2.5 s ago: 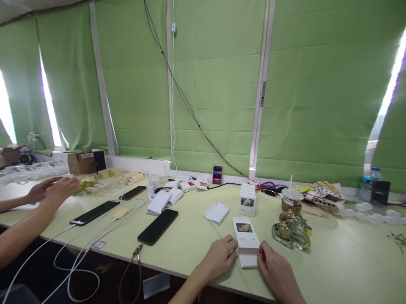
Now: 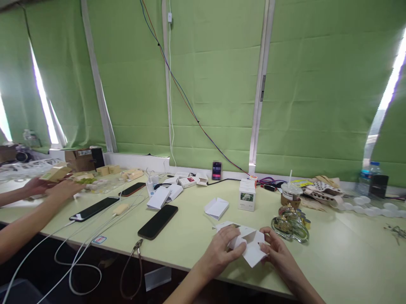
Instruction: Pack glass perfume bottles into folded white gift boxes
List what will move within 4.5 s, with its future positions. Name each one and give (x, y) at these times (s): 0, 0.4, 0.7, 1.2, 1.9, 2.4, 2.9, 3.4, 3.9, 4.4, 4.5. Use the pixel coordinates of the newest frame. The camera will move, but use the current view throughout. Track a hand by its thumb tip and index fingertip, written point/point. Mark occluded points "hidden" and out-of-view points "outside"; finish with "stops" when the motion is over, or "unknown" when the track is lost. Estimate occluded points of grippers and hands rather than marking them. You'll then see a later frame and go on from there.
white gift box with picture label: (244, 241) (244, 239) (241, 238) (236, 234) stops
left hand: (238, 249)/(246, 246) (238, 248)/(246, 244) (239, 250)/(246, 244) (246, 258)/(247, 244) (247, 257)/(252, 261) (249, 261)/(260, 262) (249, 260)/(259, 263) (249, 261)/(259, 265) (249, 264)/(258, 267) stops
right hand: (261, 243)/(260, 237) (266, 236)/(256, 241) (263, 242)/(254, 242) (258, 240)/(256, 247) (257, 240)/(258, 240) (256, 242)/(247, 232) stops

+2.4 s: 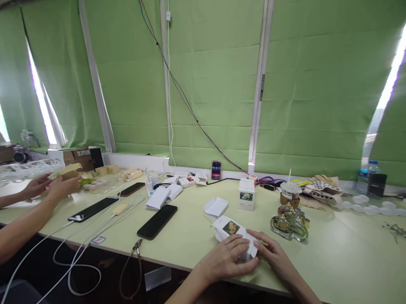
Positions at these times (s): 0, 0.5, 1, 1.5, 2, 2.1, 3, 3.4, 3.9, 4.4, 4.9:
white gift box with picture label: (236, 234) (237, 236) (236, 235) (236, 235) (236, 235) (237, 235) (236, 236) (236, 236) (235, 238) (237, 238) (244, 225)
left hand: (248, 260)/(259, 261) (248, 260)/(258, 262) (248, 261)/(258, 264) (248, 263)/(257, 266) (248, 265)/(259, 267) (249, 265)/(259, 266) (247, 260)/(256, 264) (246, 262)/(254, 263) (248, 267)/(254, 268) (247, 267)/(254, 272) (240, 245)/(240, 231)

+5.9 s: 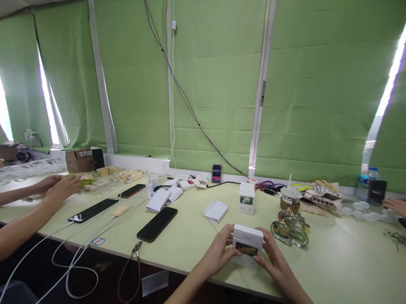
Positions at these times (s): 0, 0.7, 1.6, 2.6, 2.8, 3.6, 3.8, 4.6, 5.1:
white gift box with picture label: (247, 246) (249, 247) (249, 247) (248, 249) (249, 249) (248, 250) (247, 250) (245, 249) (258, 239)
left hand: (240, 254)/(241, 233) (242, 254)/(234, 240) (242, 254)/(238, 240) (240, 245)/(238, 242) (233, 233)/(237, 242) (240, 235)/(233, 240) (239, 234)/(232, 240) (237, 233)/(233, 239) (219, 227)/(219, 227)
right hand: (258, 254)/(255, 233) (261, 250)/(262, 240) (266, 243)/(260, 236) (266, 251)/(254, 245) (266, 252)/(253, 245) (267, 251)/(253, 236) (266, 251)/(256, 230) (260, 250)/(254, 239) (270, 236)/(261, 228)

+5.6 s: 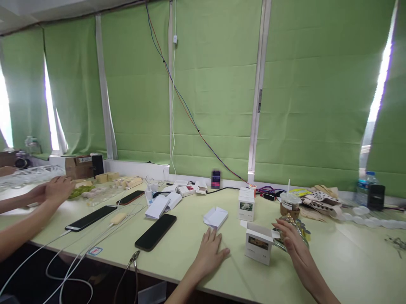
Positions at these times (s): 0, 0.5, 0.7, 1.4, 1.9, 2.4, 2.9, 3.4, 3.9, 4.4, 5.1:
white gift box with picture label: (259, 245) (259, 245) (259, 245) (259, 245) (259, 245) (259, 245) (259, 245) (259, 245) (262, 236) (247, 233) (260, 248)
plain white cardboard insert: (216, 218) (217, 216) (218, 220) (253, 265) (256, 257) (255, 260) (254, 272) (254, 276) (253, 271) (265, 245) (264, 221)
left hand: (228, 250)/(221, 235) (218, 224)/(216, 221) (208, 215)/(209, 214) (223, 248)/(217, 269) (239, 244)/(238, 243) (238, 251)/(247, 262) (236, 262)/(247, 271) (247, 268)/(254, 269) (250, 221)/(252, 223) (258, 242)/(256, 234) (258, 246)/(256, 228)
right hand: (284, 237)/(273, 225) (283, 236)/(273, 225) (280, 238)/(271, 228) (262, 266)/(256, 252) (263, 258)/(259, 259) (271, 262)/(266, 255) (260, 271)/(260, 276) (260, 263)/(254, 269) (261, 263)/(256, 272) (288, 246)/(278, 244) (279, 213)/(276, 222)

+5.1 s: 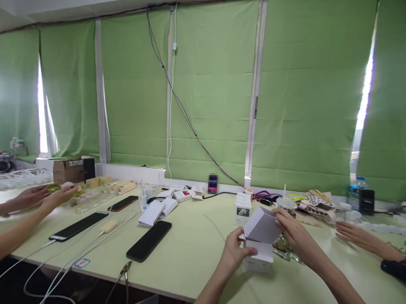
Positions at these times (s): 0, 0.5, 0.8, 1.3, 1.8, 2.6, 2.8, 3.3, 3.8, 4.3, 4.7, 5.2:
white gift box with picture label: (259, 256) (260, 256) (260, 256) (259, 252) (247, 243) (241, 233) stops
plain white cardboard insert: (262, 227) (263, 229) (263, 229) (256, 235) (247, 232) (241, 222) stops
small round gold cap: hidden hidden hidden hidden hidden (307, 238) (320, 250) (314, 266) (307, 272) (314, 272) (326, 273) (326, 273)
left hand: (256, 253)/(254, 235) (254, 253)/(250, 235) (253, 253)/(252, 228) (250, 249)/(246, 222) (240, 243)/(248, 227) (272, 267)/(283, 252) (282, 258)/(274, 230) (278, 251)/(276, 242) (278, 252)/(276, 244) (283, 261)/(275, 244) (282, 253)/(276, 243) (285, 257)/(279, 242)
right hand: (277, 219)/(274, 228) (277, 220)/(273, 229) (275, 220)/(271, 229) (264, 235)/(258, 236) (252, 249)/(247, 232) (304, 238)/(308, 241) (316, 246)/(321, 250) (321, 266)/(315, 265) (310, 270)/(305, 264) (314, 275)/(306, 267) (296, 271)/(295, 277) (297, 250)/(296, 246)

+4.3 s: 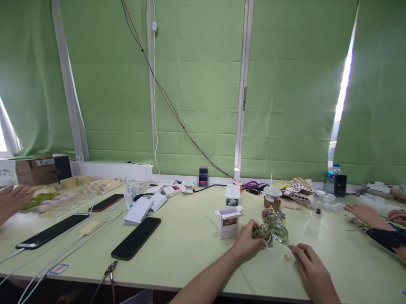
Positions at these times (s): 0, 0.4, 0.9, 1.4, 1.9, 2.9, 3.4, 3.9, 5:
glass perfume bottle: (262, 235) (260, 236) (263, 238) (264, 239) (263, 238) (264, 243) stops
small round gold cap: (294, 252) (304, 251) stops
left hand: (267, 245)/(261, 230) (267, 238)/(261, 229) (269, 241)/(264, 228) (269, 239)/(266, 229) (268, 241)/(266, 229) (270, 248)/(268, 234) stops
right hand: (294, 254)/(288, 247) (279, 253)/(278, 258) (280, 233)/(279, 230) (281, 235)/(277, 232) (280, 235)/(277, 232) (277, 241)/(277, 248) (277, 240)/(278, 251) unknown

